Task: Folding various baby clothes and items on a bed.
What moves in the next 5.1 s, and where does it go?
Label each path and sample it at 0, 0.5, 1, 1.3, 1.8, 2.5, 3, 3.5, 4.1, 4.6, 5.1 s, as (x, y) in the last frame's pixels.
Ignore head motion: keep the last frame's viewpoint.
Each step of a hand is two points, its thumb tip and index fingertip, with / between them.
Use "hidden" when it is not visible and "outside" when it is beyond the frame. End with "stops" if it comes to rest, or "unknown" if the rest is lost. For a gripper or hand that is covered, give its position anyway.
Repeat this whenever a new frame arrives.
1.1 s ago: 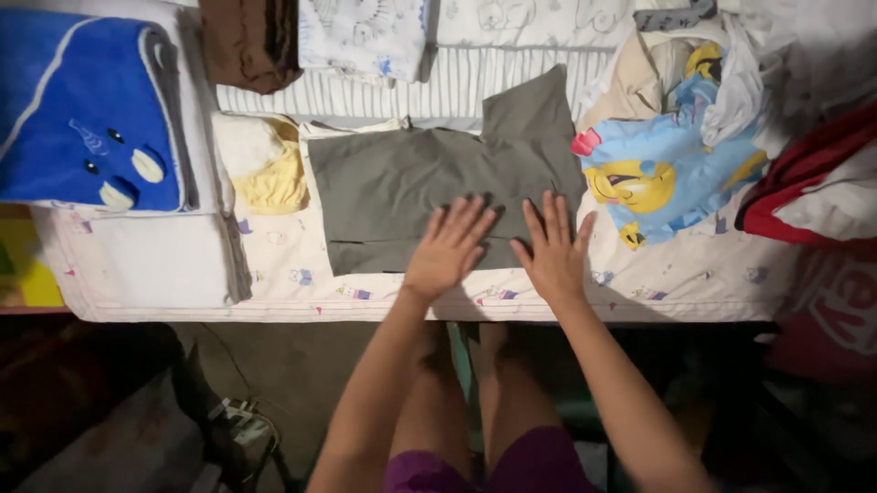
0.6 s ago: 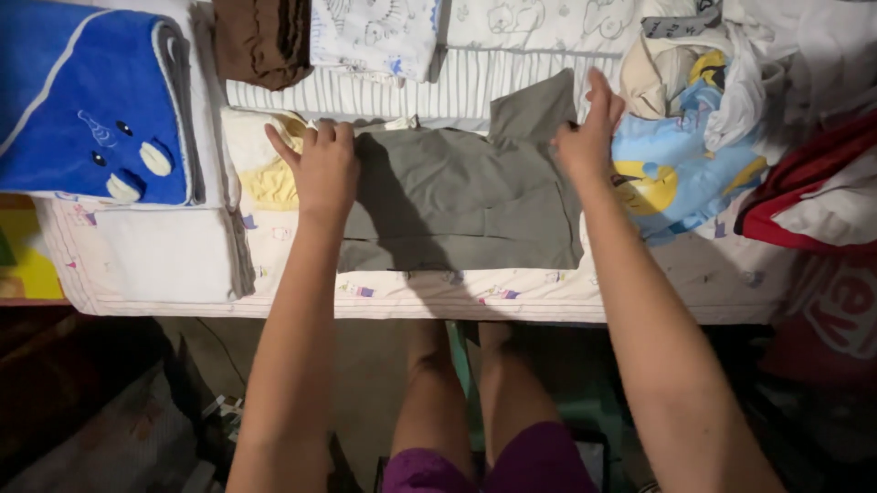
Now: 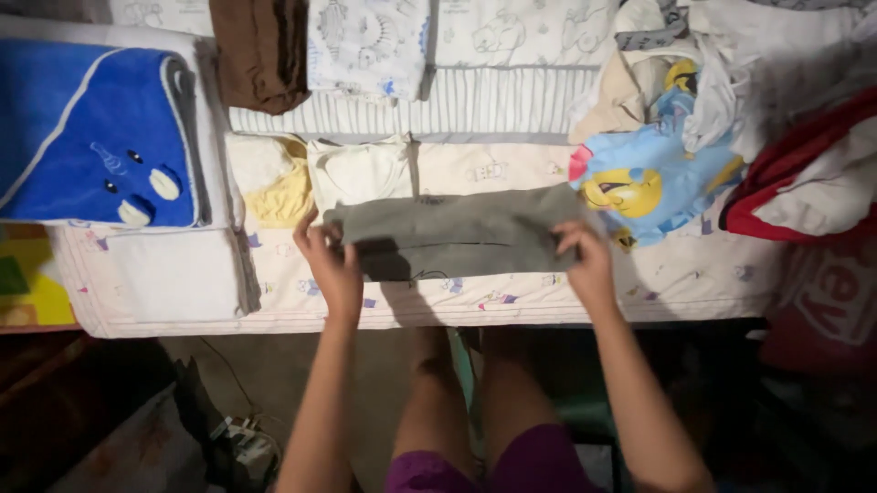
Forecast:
left hand: (352, 240)/(342, 227) (323, 246)/(326, 242) (340, 252)/(349, 240) (345, 244)/(353, 227) (349, 235)/(339, 205) (486, 264)/(477, 243) (467, 260)/(462, 238) (334, 263)/(324, 259) (345, 246)/(332, 246) (348, 247)/(335, 256) (348, 257)/(338, 263)
right hand: (561, 248)/(564, 246) (570, 217)/(577, 212) (572, 217)/(575, 213) (575, 206)/(575, 209) (571, 197)/(572, 194) (559, 224)/(573, 208) (513, 276)/(523, 228) (488, 263)/(493, 222) (464, 259)/(472, 217) (456, 261)/(462, 220) (459, 260)/(465, 218)

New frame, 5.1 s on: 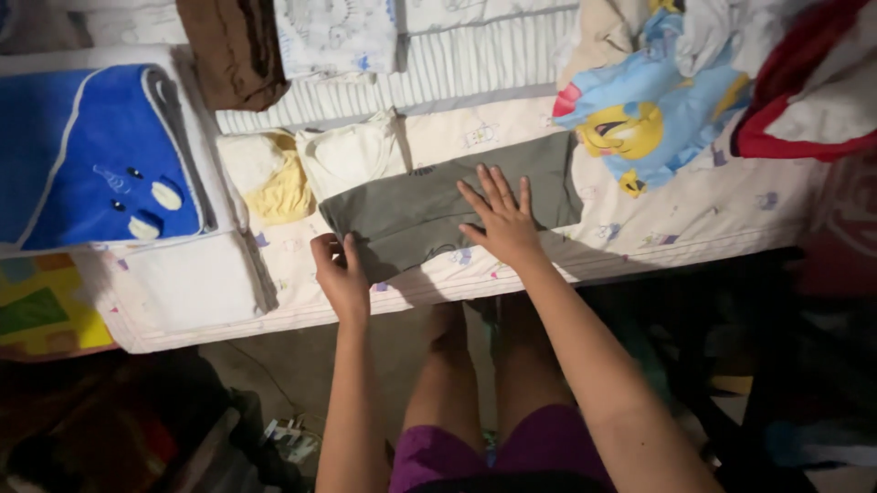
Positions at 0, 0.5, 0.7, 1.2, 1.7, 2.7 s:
olive gray baby T-shirt: (449, 205) (458, 201) (464, 199) (496, 191) (507, 190) (498, 184)
left hand: (348, 237)/(340, 244) (355, 233)/(343, 233) (372, 232)/(361, 232) (485, 231)/(484, 206) (468, 213)/(464, 193) (501, 200)/(470, 160)
right hand: (463, 228)/(463, 183) (454, 234)/(459, 191) (439, 226)/(450, 183) (489, 203)/(490, 187) (546, 177)/(548, 158) (500, 185)/(519, 136)

